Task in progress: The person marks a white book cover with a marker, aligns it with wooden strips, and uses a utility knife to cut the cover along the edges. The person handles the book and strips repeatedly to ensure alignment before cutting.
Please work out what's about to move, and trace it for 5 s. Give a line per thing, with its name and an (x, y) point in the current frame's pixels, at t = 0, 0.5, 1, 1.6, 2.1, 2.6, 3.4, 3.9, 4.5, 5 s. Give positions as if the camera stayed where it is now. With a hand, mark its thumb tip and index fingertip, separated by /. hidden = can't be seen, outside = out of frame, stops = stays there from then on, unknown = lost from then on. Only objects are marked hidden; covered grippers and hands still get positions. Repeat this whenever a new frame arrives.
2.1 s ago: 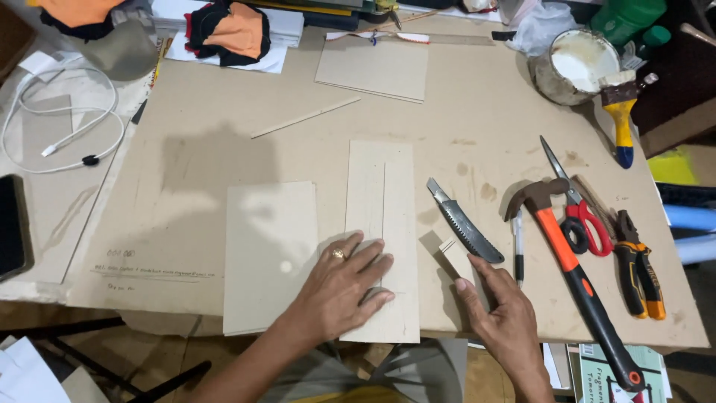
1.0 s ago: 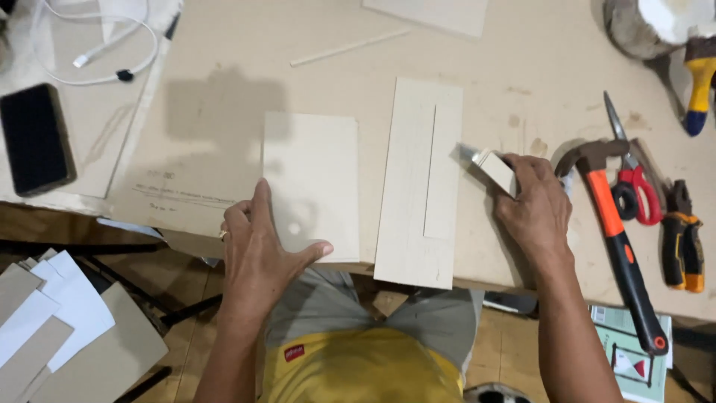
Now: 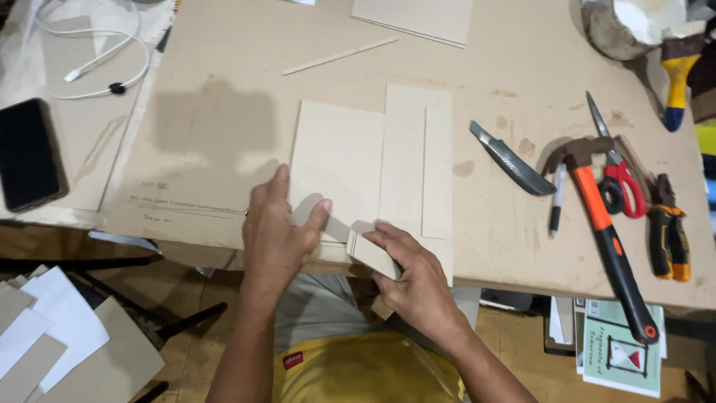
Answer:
narrow cardboard gauge strip with marked end: (378, 259) (379, 249) (389, 246) (494, 214) (487, 221) stops
rectangular off-white cover board: (337, 171) (332, 177) (338, 179) (354, 167) (396, 157) (398, 158) (398, 159) (398, 159) (407, 155) (409, 157)
left hand: (329, 205)/(284, 169) (310, 206)/(260, 165) (319, 204)/(271, 171) (334, 181)/(305, 149) (393, 185)/(344, 133) (397, 188)/(349, 137) (397, 189)/(349, 140) (396, 188)/(350, 140) (404, 183)/(359, 136) (406, 187)/(362, 140)
right hand: (372, 277)/(362, 236) (355, 260)/(352, 229) (363, 260)/(366, 223) (483, 226)/(488, 190) (476, 231)/(471, 204) (469, 225)/(463, 209) stops

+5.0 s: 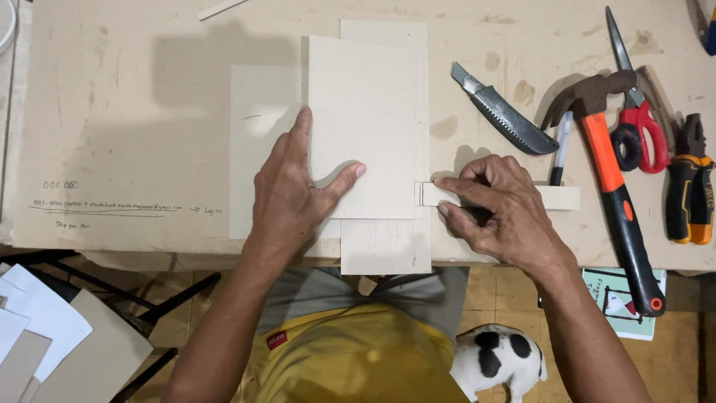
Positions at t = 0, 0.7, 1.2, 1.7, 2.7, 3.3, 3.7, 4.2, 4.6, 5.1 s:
narrow cardboard gauge strip with marked end: (467, 195) (465, 196) (466, 196) (465, 196) (466, 195) (467, 195) (467, 195) (471, 195) (493, 66) (469, 58)
left hand: (361, 168)/(302, 109) (382, 212)/(326, 118) (384, 214)/(328, 120) (382, 214)/(327, 120) (392, 211)/(328, 122) (394, 213)/(329, 125) (394, 212)/(330, 124) (394, 208)/(364, 118) (396, 213)/(418, 123) (396, 218)/(415, 127)
right hand: (443, 208)/(435, 187) (444, 208)/(437, 183) (444, 208)/(438, 183) (444, 207)/(438, 182) (444, 207)/(438, 182) (443, 208)/(437, 181) (443, 207)/(436, 182) (448, 204)/(438, 176) (464, 80)/(458, 58) (443, 73)/(434, 49)

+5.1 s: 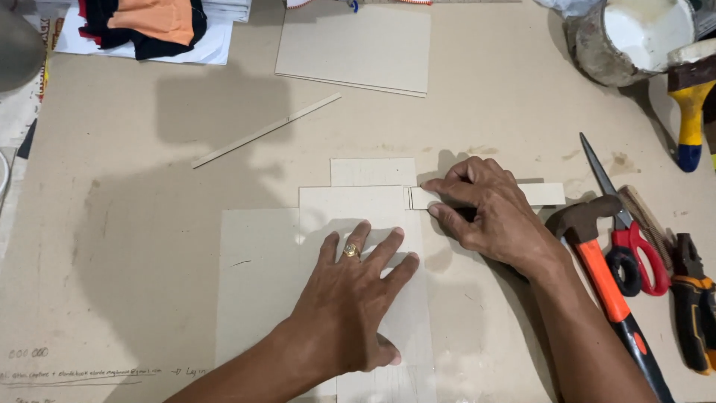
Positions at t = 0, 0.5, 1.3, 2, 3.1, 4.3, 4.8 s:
narrow cardboard gauge strip with marked end: (459, 197) (454, 190) (446, 186) (455, 190) (459, 199) (451, 193) (439, 203)
right hand: (435, 211)/(423, 185) (422, 208)/(418, 164) (428, 206)/(421, 171) (441, 194)/(423, 170) (429, 215)/(419, 188) (431, 215)/(413, 168) (442, 221)/(398, 187)

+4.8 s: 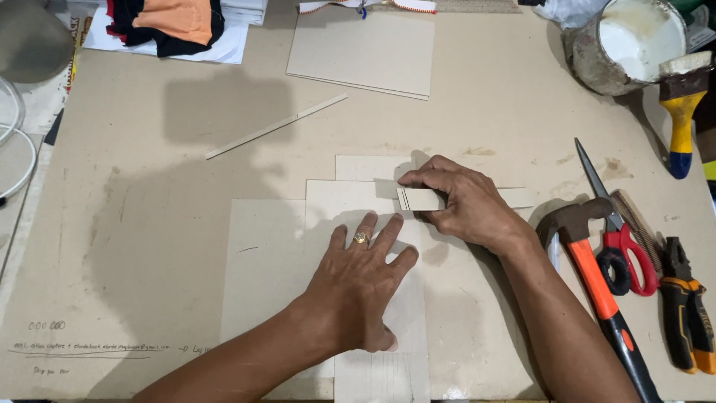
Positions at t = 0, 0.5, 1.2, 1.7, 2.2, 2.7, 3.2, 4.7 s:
narrow cardboard gauge strip with marked end: (439, 199) (434, 182) (465, 203) (456, 201) (457, 198) (458, 199) (463, 198) (458, 207)
right hand: (441, 216)/(400, 184) (425, 203)/(420, 174) (450, 211)/(444, 184) (431, 211)/(423, 188) (430, 211)/(423, 188) (431, 214)/(423, 192) (435, 211)/(428, 185) (431, 218)/(421, 194)

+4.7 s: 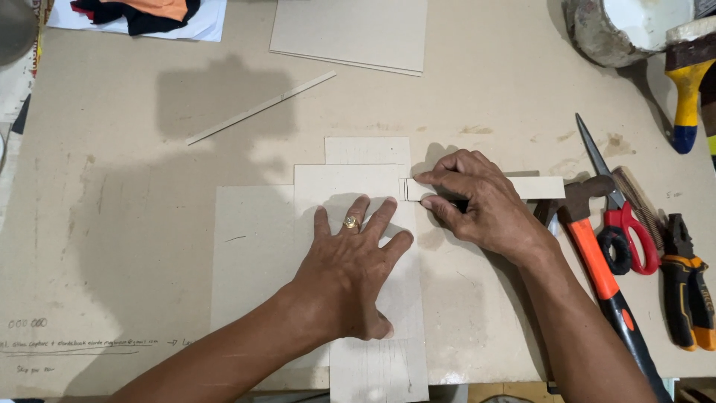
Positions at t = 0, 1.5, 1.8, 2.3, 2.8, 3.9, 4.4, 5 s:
narrow cardboard gauge strip with marked end: (454, 189) (465, 326) (465, 327) (464, 326) (465, 327) (465, 325) (466, 327) (478, 178)
left hand: (382, 333)/(401, 246) (409, 331)/(406, 251) (412, 306)/(403, 252) (412, 303)/(403, 252) (414, 305)/(405, 250) (407, 337)/(408, 245) (408, 339)/(407, 246) (409, 331)/(403, 216)
right hand: (426, 202)/(415, 177) (439, 342)/(427, 310) (439, 343)/(429, 313) (440, 341)/(428, 312) (439, 341)/(428, 312) (438, 340)/(427, 310) (438, 343)/(427, 314) (454, 192)/(442, 172)

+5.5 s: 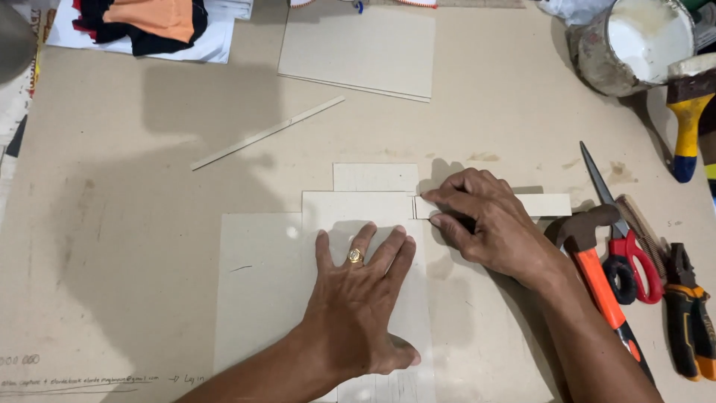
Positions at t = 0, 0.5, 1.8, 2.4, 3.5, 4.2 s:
narrow cardboard gauge strip with marked end: (463, 206) (464, 208) (463, 209) (464, 210) (478, 358) (473, 353)
left hand: (419, 357)/(410, 240) (418, 355)/(413, 240) (417, 361)/(417, 247) (416, 362)/(417, 247) (416, 373)/(419, 255) (416, 372)/(415, 257)
right hand: (436, 220)/(423, 195) (436, 221)/(425, 197) (436, 223)/(424, 199) (436, 222)/(425, 199) (456, 375)/(443, 341) (445, 368)/(433, 339)

